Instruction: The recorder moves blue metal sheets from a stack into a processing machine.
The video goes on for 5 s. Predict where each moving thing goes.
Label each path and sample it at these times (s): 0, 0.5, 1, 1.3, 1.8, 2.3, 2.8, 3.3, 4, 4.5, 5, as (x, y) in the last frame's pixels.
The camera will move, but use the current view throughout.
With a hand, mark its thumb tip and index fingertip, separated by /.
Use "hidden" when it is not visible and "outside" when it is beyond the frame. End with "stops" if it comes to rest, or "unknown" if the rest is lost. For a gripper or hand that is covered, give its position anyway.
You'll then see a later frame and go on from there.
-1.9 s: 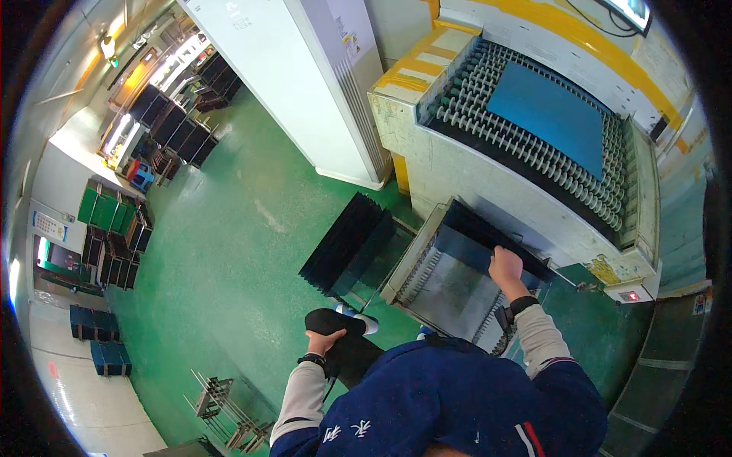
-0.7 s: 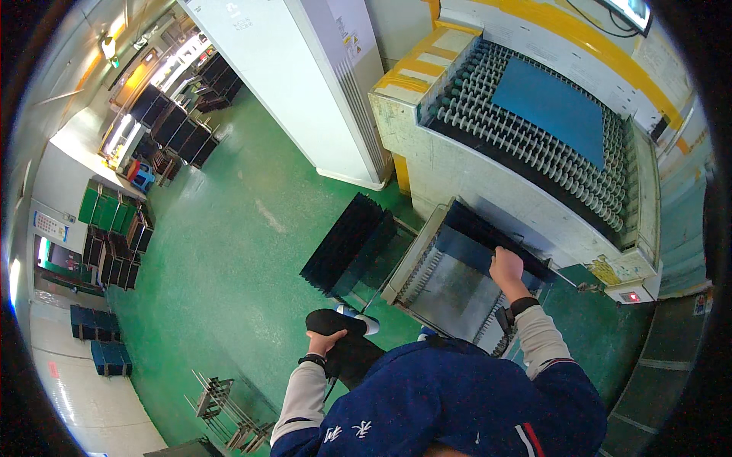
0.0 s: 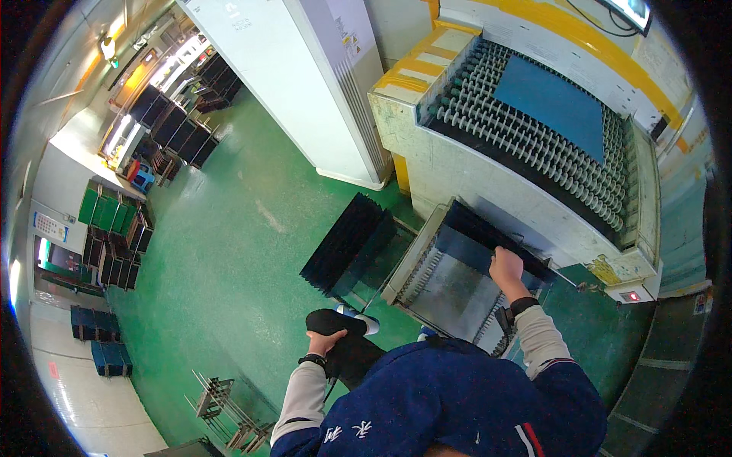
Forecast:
blue metal sheet: (480, 257) (480, 256) (489, 255) (517, 241) (552, 181) (563, 173) (557, 162) (554, 156) (556, 149) stops
right hand: (494, 258)/(498, 257) (494, 257)/(498, 256) (500, 258)/(504, 254) (543, 235)/(546, 223) (567, 225)/(566, 225) (558, 216)/(554, 219) (550, 203)/(545, 207) (547, 198)/(542, 204) (515, 222)/(511, 224) (489, 256)/(493, 243) (490, 257)/(497, 247)

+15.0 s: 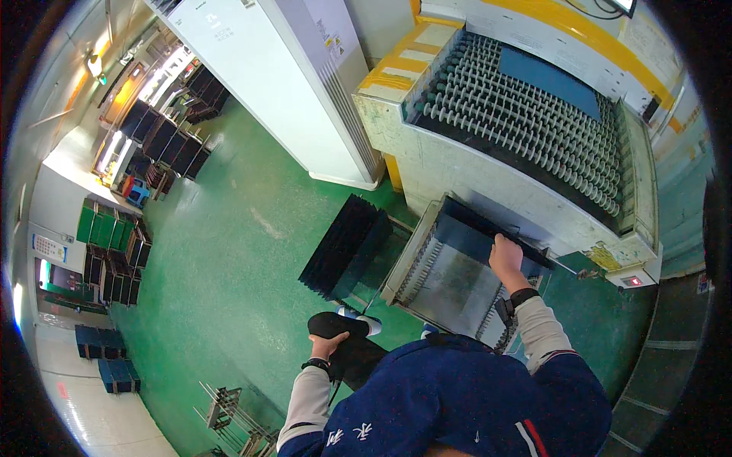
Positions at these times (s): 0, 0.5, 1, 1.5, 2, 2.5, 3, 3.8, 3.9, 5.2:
blue metal sheet: (480, 244) (481, 245) (481, 245) (480, 246) (515, 235) (550, 152) (534, 132) (543, 112) (543, 112) (541, 98)
right hand: (495, 246)/(499, 245) (494, 247)/(499, 244) (495, 247)/(499, 244) (494, 245)/(499, 243) (536, 220)/(543, 214) (575, 193)/(574, 189) (543, 164)/(534, 165) (529, 149)/(536, 134) (530, 149)/(537, 133) (497, 260)/(500, 235)

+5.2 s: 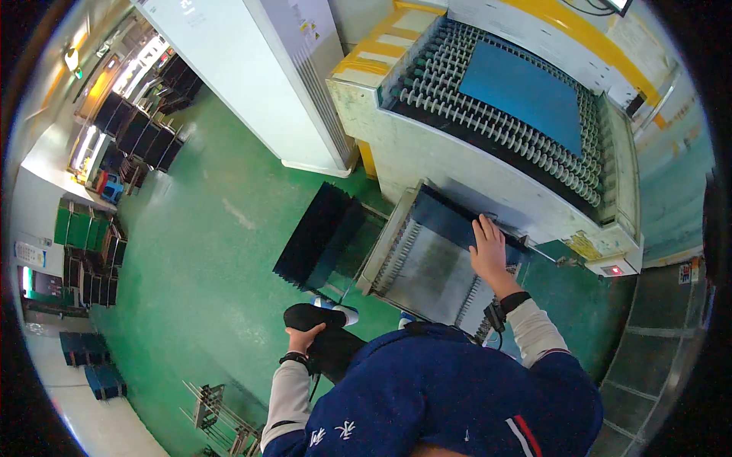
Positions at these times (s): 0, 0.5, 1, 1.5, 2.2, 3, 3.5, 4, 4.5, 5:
right hand: (473, 248)/(477, 223) (471, 233)/(475, 229) stops

